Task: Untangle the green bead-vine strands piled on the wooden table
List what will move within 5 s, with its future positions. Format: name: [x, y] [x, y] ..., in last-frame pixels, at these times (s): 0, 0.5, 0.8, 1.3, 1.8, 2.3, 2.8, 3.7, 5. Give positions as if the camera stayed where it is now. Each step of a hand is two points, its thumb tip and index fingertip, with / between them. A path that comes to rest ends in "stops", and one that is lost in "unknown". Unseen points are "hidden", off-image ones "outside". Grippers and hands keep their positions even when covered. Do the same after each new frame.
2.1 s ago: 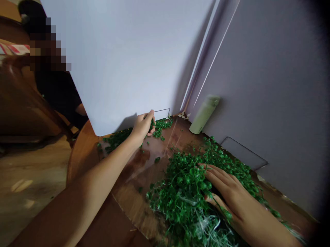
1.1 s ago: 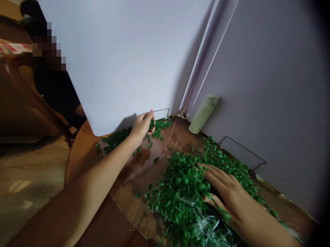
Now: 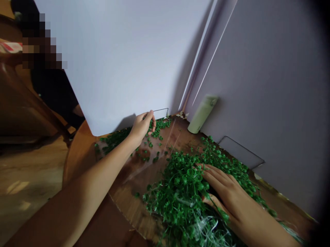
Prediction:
tangled green bead-vine bunch: [189, 199] [189, 199] [189, 199] [189, 199] [189, 199] [189, 199] [189, 199] [189, 199] [204, 214]
handful of loose green beads: [150, 126] [151, 126] [150, 126] [150, 127] [149, 128] [149, 128] [148, 129] [146, 148] [146, 148]
left hand: [155, 112]/[154, 121] [155, 111]/[154, 122] [155, 111]/[155, 122] [154, 111]/[154, 121] [157, 114]/[154, 123] [157, 114]/[154, 122] [152, 110]/[152, 121] [152, 108]/[152, 120] [154, 119]/[156, 116]
right hand: [200, 194]/[193, 171] [199, 196]/[192, 171] [200, 196]/[192, 171] [199, 194]/[191, 171] [199, 196]/[192, 171] [200, 196]/[193, 171] [200, 196]/[191, 171] [201, 196]/[192, 172] [223, 185]/[211, 168]

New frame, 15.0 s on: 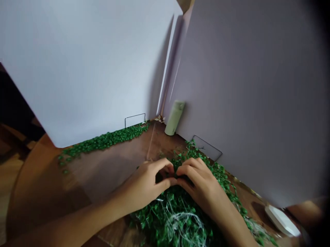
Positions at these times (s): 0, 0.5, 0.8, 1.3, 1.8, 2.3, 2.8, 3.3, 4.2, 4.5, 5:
tangled green bead-vine bunch: [178, 209] [174, 208] [172, 209] [172, 210] [170, 210] [171, 210] [170, 210] [172, 210] [167, 208] [167, 208] [172, 220]
left hand: [176, 181]/[174, 178] [172, 176]/[176, 174] [173, 178]/[176, 174] [165, 173]/[171, 175] [164, 173]/[166, 179] [162, 172]/[161, 183] [163, 172]/[164, 185] [167, 173]/[168, 181] [120, 127]/[125, 126] [117, 126]/[121, 125] [118, 126]/[121, 125]
right hand: [177, 177]/[178, 179] [176, 178]/[178, 179] [173, 178]/[176, 179] [175, 178]/[169, 182] [173, 180]/[177, 189] [172, 181]/[179, 191] [170, 181]/[181, 192] [174, 169]/[188, 185] [185, 181]/[178, 180] [186, 177]/[182, 180] [190, 175]/[186, 175]

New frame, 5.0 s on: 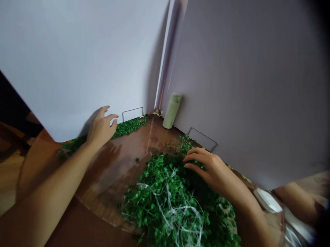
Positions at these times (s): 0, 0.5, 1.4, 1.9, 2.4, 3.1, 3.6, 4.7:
tangled green bead-vine bunch: [170, 202] [169, 201] [169, 206] [167, 203] [174, 205] [170, 198] [164, 199] [167, 201]
left hand: [117, 119]/[119, 118] [172, 152]/[171, 152] [175, 163]/[171, 167] [172, 159]/[166, 162] [173, 158]/[170, 162] [143, 127]/[142, 122] [166, 158]/[169, 152] [168, 157]/[169, 160]
right hand: [186, 163]/[183, 164] [181, 157]/[179, 159] [178, 168]/[170, 163] [176, 164]/[171, 161] [175, 164]/[175, 168] [181, 154]/[178, 152] [176, 160]/[171, 156] [175, 163]/[168, 159]

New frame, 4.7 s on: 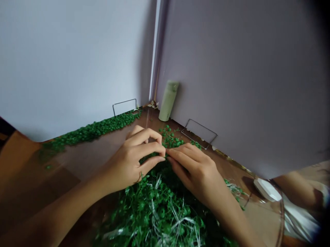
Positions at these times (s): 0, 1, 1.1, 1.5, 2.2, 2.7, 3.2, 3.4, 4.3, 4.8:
tangled green bead-vine bunch: [162, 206] [167, 207] [165, 206] [164, 204] [158, 204] [159, 205] [156, 200] [159, 202] stops
left hand: [163, 154]/[163, 157] [165, 155]/[164, 160] [168, 158]/[162, 162] [166, 159]/[159, 165] [162, 156]/[157, 166] [168, 156]/[157, 167] [114, 112]/[112, 112] [117, 114]/[118, 109] [160, 156]/[157, 164] [161, 161]/[162, 165]
right hand: [171, 161]/[163, 156] [172, 161]/[170, 167] [172, 161]/[169, 166] [168, 164]/[167, 168] [163, 171]/[166, 179] [163, 177]/[170, 186] [170, 166]/[162, 166] [170, 157]/[164, 160] [168, 167]/[157, 148] [165, 167]/[163, 167]

